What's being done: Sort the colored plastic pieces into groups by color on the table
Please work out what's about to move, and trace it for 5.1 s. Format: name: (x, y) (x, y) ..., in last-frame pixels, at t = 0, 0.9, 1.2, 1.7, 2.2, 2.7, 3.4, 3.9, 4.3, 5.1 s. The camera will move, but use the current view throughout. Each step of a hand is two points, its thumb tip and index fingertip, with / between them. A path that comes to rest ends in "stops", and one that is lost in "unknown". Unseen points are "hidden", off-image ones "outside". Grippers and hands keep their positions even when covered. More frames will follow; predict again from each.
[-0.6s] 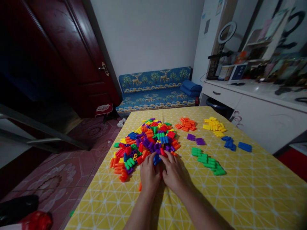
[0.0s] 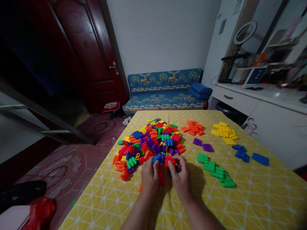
blue plastic piece: (157, 158) (165, 164) (163, 163) (162, 164) (160, 163) (161, 163) (163, 159) (166, 158) (164, 161) (167, 159)
yellow plastic piece: hidden hidden hidden hidden (114, 160) (118, 158) (152, 155) (154, 153) (160, 153) (161, 154)
red plastic piece: (170, 160) (173, 174) (172, 172) (172, 172) (168, 170) (171, 171) (170, 173) (169, 175) (169, 175) hidden
left hand: (156, 161)/(158, 162) (160, 163)/(161, 173) (151, 159)/(153, 167) (127, 160)/(124, 154) (151, 162)/(155, 159) (121, 156)/(116, 149) (153, 159)/(149, 149) (149, 151)/(156, 153) (153, 156)/(155, 150) (162, 162)/(164, 155)
right hand: (171, 162)/(172, 159) (165, 168)/(164, 159) (165, 167)/(165, 158) (164, 166)/(164, 159) (164, 167)/(162, 158) (165, 166)/(164, 158) (167, 164)/(166, 156) (170, 161)/(170, 152) (174, 157)/(167, 151) (167, 162)/(167, 160)

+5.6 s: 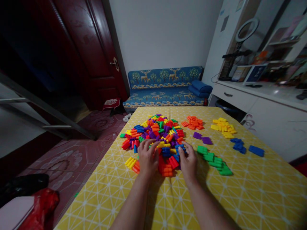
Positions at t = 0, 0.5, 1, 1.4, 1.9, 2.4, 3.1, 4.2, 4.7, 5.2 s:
blue plastic piece: (179, 149) (174, 150) (176, 147) (177, 149) (171, 152) (252, 158) stops
green plastic piece: hidden hidden hidden hidden hidden hidden hidden (145, 154) (152, 154) (161, 154)
left hand: (156, 149)/(160, 143) (161, 156)/(169, 150) (163, 149)/(163, 146) (160, 148)/(160, 153) (162, 149)/(165, 153) (163, 149)/(166, 153) (163, 149)/(166, 153) (149, 159)/(143, 149) (152, 157)/(152, 150) (158, 150)/(156, 146)
right hand: (181, 147)/(182, 143) (171, 151)/(173, 144) (174, 150)/(176, 145) (175, 151)/(176, 148) (169, 153)/(169, 150) (245, 154)/(250, 155) unknown

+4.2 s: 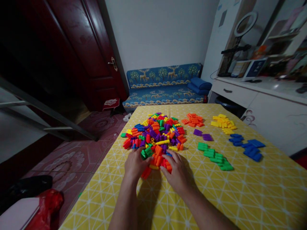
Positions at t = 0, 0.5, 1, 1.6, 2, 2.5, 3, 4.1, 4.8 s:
green plastic piece: (146, 153) (153, 152) (162, 152) (185, 148) (215, 145) (214, 146) stops
green plastic piece: hidden hidden (155, 145) (162, 148) (188, 198) (182, 176) (172, 156) (198, 149) (199, 148)
left hand: (151, 157)/(144, 148) (153, 156)/(153, 149) (159, 148)/(157, 144) (165, 152)/(165, 148) (188, 204)/(194, 198) (183, 181)/(186, 172) (174, 156)/(175, 155) (155, 150)/(157, 148) (151, 150)/(150, 142)
right hand: (164, 166)/(162, 156) (164, 167)/(162, 156) (164, 166)/(167, 148) (188, 151)/(187, 143) (216, 147)/(218, 143) (199, 149)/(198, 143) (172, 159)/(169, 147) (194, 149)/(193, 147) (175, 156)/(170, 153)

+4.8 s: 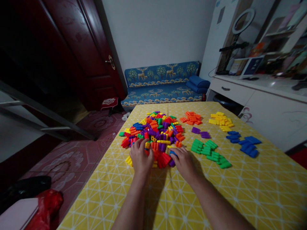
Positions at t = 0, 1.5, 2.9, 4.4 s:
blue plastic piece: hidden (161, 150) (210, 137) (233, 135)
blue plastic piece: (173, 153) (176, 158) (177, 161) (226, 145)
left hand: (149, 148)/(148, 140) (160, 147)/(160, 145) (184, 172)/(182, 158) (174, 160)/(176, 158)
right hand: (173, 154)/(168, 151) (180, 147)/(179, 145) (212, 139)/(215, 135) (229, 143)/(230, 141)

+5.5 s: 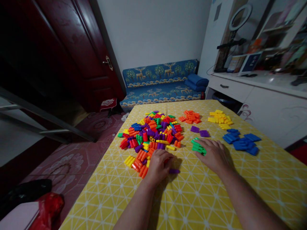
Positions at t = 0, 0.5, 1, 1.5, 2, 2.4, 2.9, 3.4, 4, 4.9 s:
purple plastic piece: hidden (160, 147) (161, 151) (168, 150) (165, 151) (166, 151) (169, 149) (168, 152) (167, 150) hidden
yellow plastic piece: hidden hidden hidden hidden hidden (150, 143) (154, 142) (169, 146) (172, 150) hidden
purple plastic piece: (139, 148) (139, 148) (139, 148) (141, 149) (143, 149) (144, 149) (156, 153) (153, 150) (149, 149) (152, 146)
left hand: (173, 159)/(175, 158) (157, 151)/(158, 145) (163, 155)/(163, 144) (151, 147)/(150, 140) (148, 150)/(146, 140) (149, 146)/(148, 143) (157, 145)/(157, 148) (159, 148)/(160, 144) (151, 148)/(153, 142) (153, 149)/(153, 139)
right hand: (197, 150)/(196, 141) (175, 156)/(166, 148) (170, 156)/(163, 143) (168, 154)/(168, 147) (166, 157)/(164, 146) (168, 155)/(165, 147) (168, 151)/(168, 143) (173, 148)/(173, 144) (170, 152)/(170, 144) unknown

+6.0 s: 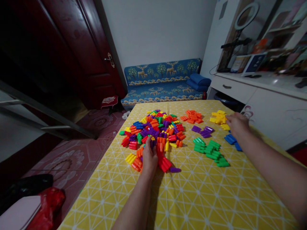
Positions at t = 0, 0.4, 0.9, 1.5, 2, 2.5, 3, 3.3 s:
purple plastic piece: (153, 144) (157, 143) (186, 149) (179, 153) (174, 159) (196, 126) (197, 129) (197, 129)
left hand: (154, 146)/(151, 137) (157, 145)/(157, 140) (174, 161)/(172, 148) (158, 146)/(159, 145) (170, 151)/(169, 152) (166, 150)/(166, 152) stops
right hand: (223, 114)/(227, 115) (175, 148)/(175, 139) (187, 146)/(186, 142) (180, 150)/(180, 146) (170, 158)/(169, 151) (193, 129)/(194, 125) (193, 146)/(194, 143) (191, 150)/(194, 149)

